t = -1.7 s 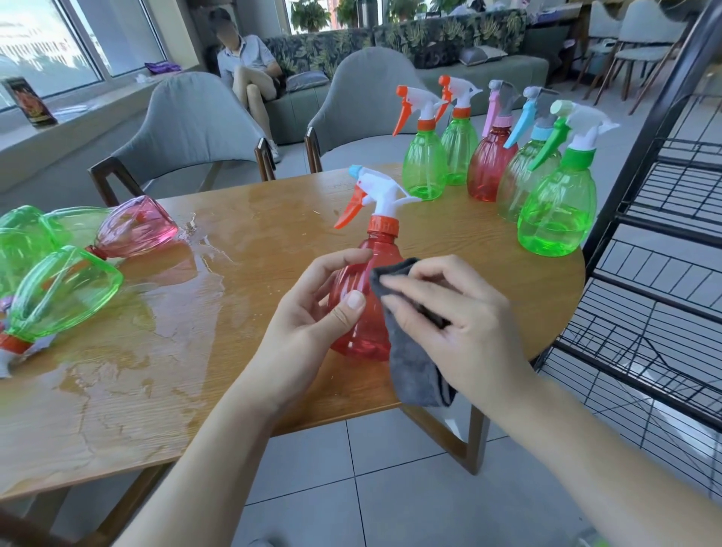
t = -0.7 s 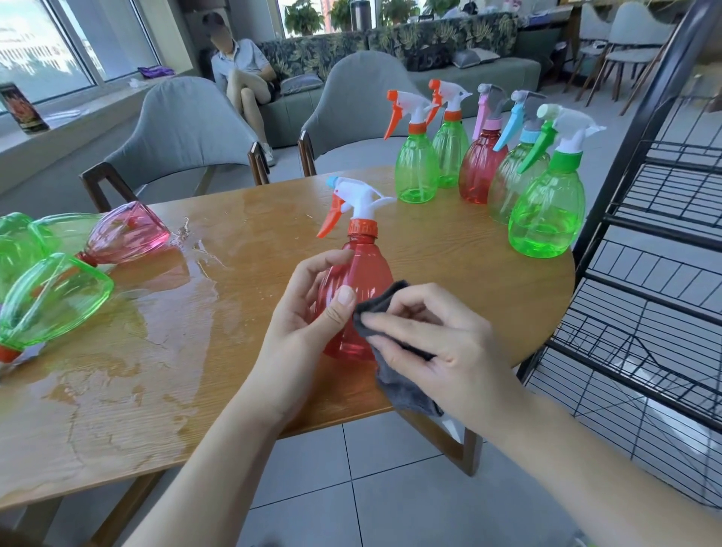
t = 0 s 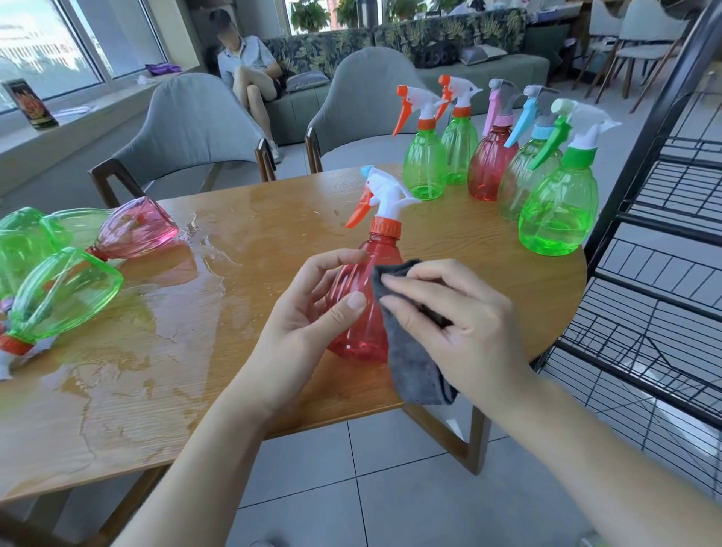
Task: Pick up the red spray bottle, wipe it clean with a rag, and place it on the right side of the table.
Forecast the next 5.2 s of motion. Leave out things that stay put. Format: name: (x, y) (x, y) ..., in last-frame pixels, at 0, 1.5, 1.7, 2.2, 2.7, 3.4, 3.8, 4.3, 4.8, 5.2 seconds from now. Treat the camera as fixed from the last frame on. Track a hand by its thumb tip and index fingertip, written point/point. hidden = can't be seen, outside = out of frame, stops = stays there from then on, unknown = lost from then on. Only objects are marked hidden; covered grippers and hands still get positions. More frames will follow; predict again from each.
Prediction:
red spray bottle with orange trigger: (367, 288) (381, 278) (384, 287) (382, 285) (383, 280) (374, 273) (373, 288) (372, 283) stops
dark gray rag: (413, 350) (418, 363) (430, 336) (429, 344) (427, 357) (411, 357) (416, 346) (414, 355) (409, 361) (410, 362)
left hand: (360, 295)/(364, 260) (371, 282)/(373, 246) (371, 298)/(379, 257) (370, 288)/(384, 254) (366, 285)/(382, 251) (367, 267)/(365, 240) (372, 290)/(370, 259) (366, 283)/(366, 255) (355, 273)/(354, 248) (366, 271)/(357, 248)
right hand: (398, 292)/(397, 272) (410, 320)/(408, 295) (420, 275)/(418, 253) (422, 288)/(416, 266) (412, 304)/(407, 283) (396, 334)/(390, 316) (401, 291)/(400, 269) (404, 299)/(402, 277) (402, 313)/(399, 288) (402, 316)/(398, 290)

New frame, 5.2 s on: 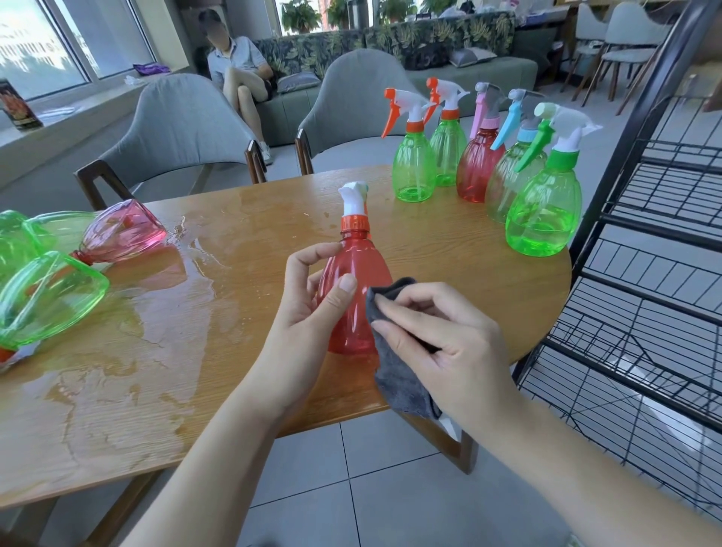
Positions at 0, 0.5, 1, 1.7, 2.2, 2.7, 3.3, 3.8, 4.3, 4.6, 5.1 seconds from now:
red spray bottle with orange trigger: (355, 282) (349, 278) (365, 293) (354, 281) (351, 282) (338, 279) (361, 292) (360, 293) (358, 285) (349, 279) (353, 289)
dark gray rag: (397, 363) (392, 363) (412, 331) (389, 360) (383, 361) (384, 360) (410, 335) (405, 344) (399, 357) (381, 355) (398, 349)
left hand: (353, 274)/(344, 250) (338, 273)/(338, 250) (346, 295)/(353, 262) (333, 273)/(348, 252) (343, 277)/(342, 253) (332, 275)/(326, 251) (349, 287)/(360, 257) (346, 283)/(368, 262) (346, 277)/(357, 252) (346, 279)/(342, 248) (352, 295)/(349, 259)
right hand: (389, 317)/(385, 292) (379, 333)/(375, 314) (401, 271)/(397, 249) (378, 323)/(370, 300) (369, 334)/(362, 315) (373, 335)/(368, 317) (402, 278)/(401, 260) (395, 292)/(389, 267) (386, 310)/(381, 289) (371, 340)/(364, 322) (390, 297)/(388, 275)

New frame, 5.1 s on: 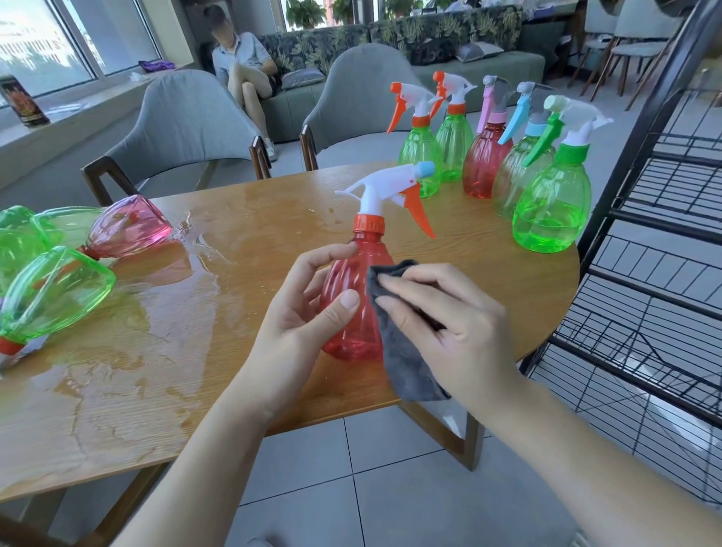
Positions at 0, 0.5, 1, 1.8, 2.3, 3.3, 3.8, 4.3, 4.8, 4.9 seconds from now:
red spray bottle with orange trigger: (359, 284) (352, 281) (347, 273) (364, 278) (369, 267) (368, 256) (363, 254) (367, 259) (389, 265) (399, 272)
dark gray rag: (404, 345) (400, 353) (384, 352) (410, 348) (430, 335) (432, 318) (413, 329) (436, 311) (480, 254) (481, 248)
left hand: (358, 290)/(355, 254) (357, 291)/(345, 249) (340, 269)/(337, 240) (349, 281)/(354, 244) (370, 259)/(369, 218) (365, 234)/(349, 218) (357, 236)/(338, 219) (372, 238)/(349, 216) (425, 305)/(381, 228) (430, 317)/(400, 236)
right hand: (396, 292)/(394, 270) (393, 299)/(388, 273) (377, 330)/(368, 306) (405, 294)/(399, 263) (418, 278)/(405, 253) (440, 264)/(438, 252) (410, 287)/(411, 275) (439, 258)/(441, 245) (488, 202)/(491, 183) (493, 196)/(499, 177)

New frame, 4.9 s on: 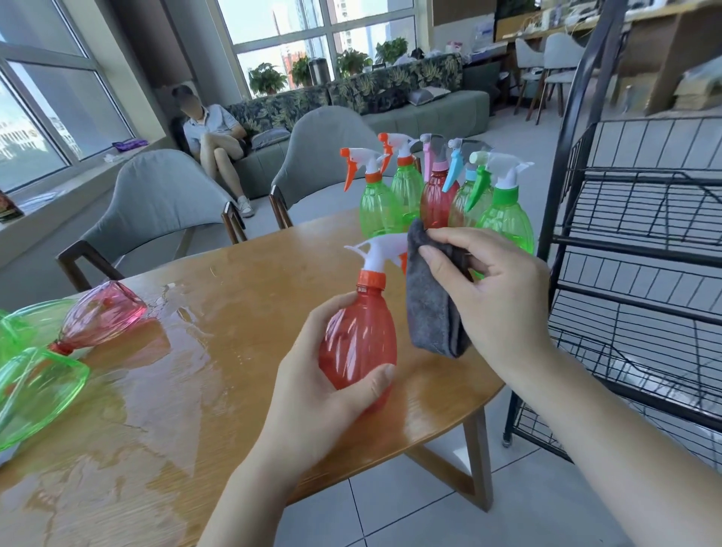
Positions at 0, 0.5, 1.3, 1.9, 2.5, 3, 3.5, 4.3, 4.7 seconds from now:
red spray bottle with orange trigger: (360, 333) (378, 338) (365, 343) (361, 349) (363, 342) (359, 353) (372, 355) (364, 339) (371, 349)
dark gray rag: (433, 298) (421, 299) (429, 328) (450, 303) (430, 332) (461, 301) (438, 319) (420, 338) (418, 357)
left hand: (395, 373)/(356, 298) (408, 383)/(385, 306) (400, 387)/(368, 316) (395, 397)/(362, 317) (398, 381)/(360, 309) (385, 407)/(367, 323) (385, 408)/(389, 328) (390, 391)/(353, 301) (384, 386)/(379, 311)
right hand: (435, 249)/(437, 232) (412, 263)/(414, 242) (428, 282)/(428, 265) (462, 253)/(462, 241) (429, 294)/(423, 270) (471, 259)/(457, 239) (439, 275)/(418, 258) (420, 289)/(417, 278) (386, 306)/(384, 301)

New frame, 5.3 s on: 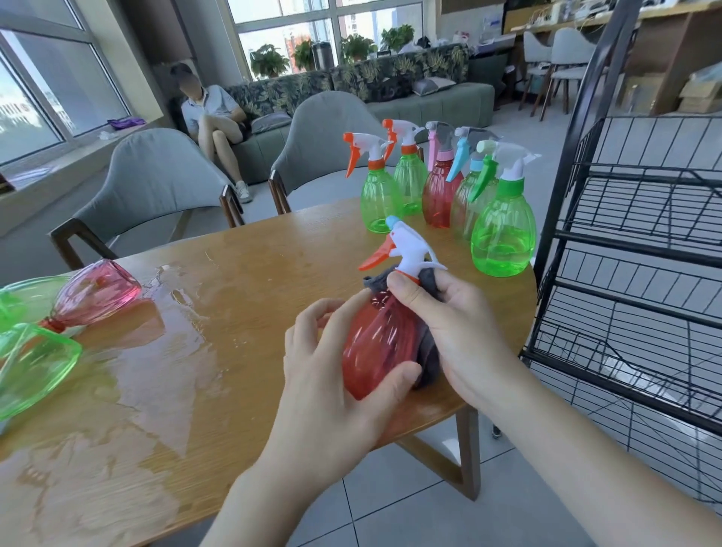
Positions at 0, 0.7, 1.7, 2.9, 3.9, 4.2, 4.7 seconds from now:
red spray bottle with orange trigger: (381, 330) (386, 331) (373, 322) (372, 326) (366, 337) (371, 330) (370, 329)
dark gray rag: (424, 333) (431, 333) (418, 331) (441, 310) (386, 265) (438, 260) (427, 288)
left hand: (415, 371)/(371, 291) (405, 359)/(373, 288) (407, 368)/(366, 280) (392, 365)/(362, 292) (390, 365)/(362, 293) stops
right hand: (392, 278)/(385, 282) (399, 266)/(386, 275) (414, 281)/(414, 262) (438, 251)/(434, 238) (380, 259)/(380, 251) (440, 226)/(438, 216) (424, 246)/(421, 238)

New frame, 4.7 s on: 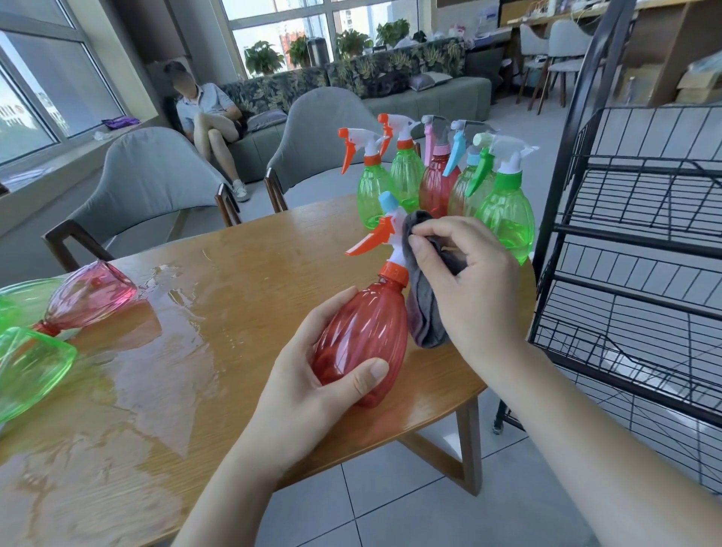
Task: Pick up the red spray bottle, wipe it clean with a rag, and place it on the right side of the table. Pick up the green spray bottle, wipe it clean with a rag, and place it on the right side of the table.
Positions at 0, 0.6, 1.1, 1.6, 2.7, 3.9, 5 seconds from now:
red spray bottle with orange trigger: (367, 327) (361, 331) (362, 322) (394, 222) (400, 206) stops
dark gray rag: (424, 284) (422, 316) (441, 333) (458, 322) (313, 367) (219, 435) (381, 380)
green spray bottle with orange trigger: (28, 372) (28, 372) (28, 372) (28, 372) (28, 372) (84, 376) (239, 350)
left hand: (384, 367)/(358, 296) (377, 370)/(353, 301) (375, 347)/(343, 286) (417, 247)/(375, 209) (171, 345)/(131, 311) (113, 440)/(120, 415) (214, 382)/(249, 314)
right hand: (421, 242)/(417, 234) (413, 265)/(410, 259) (439, 280)/(437, 275) (453, 267)/(453, 266) (290, 301)/(291, 303) (188, 366)/(187, 366) (352, 320)/(354, 317)

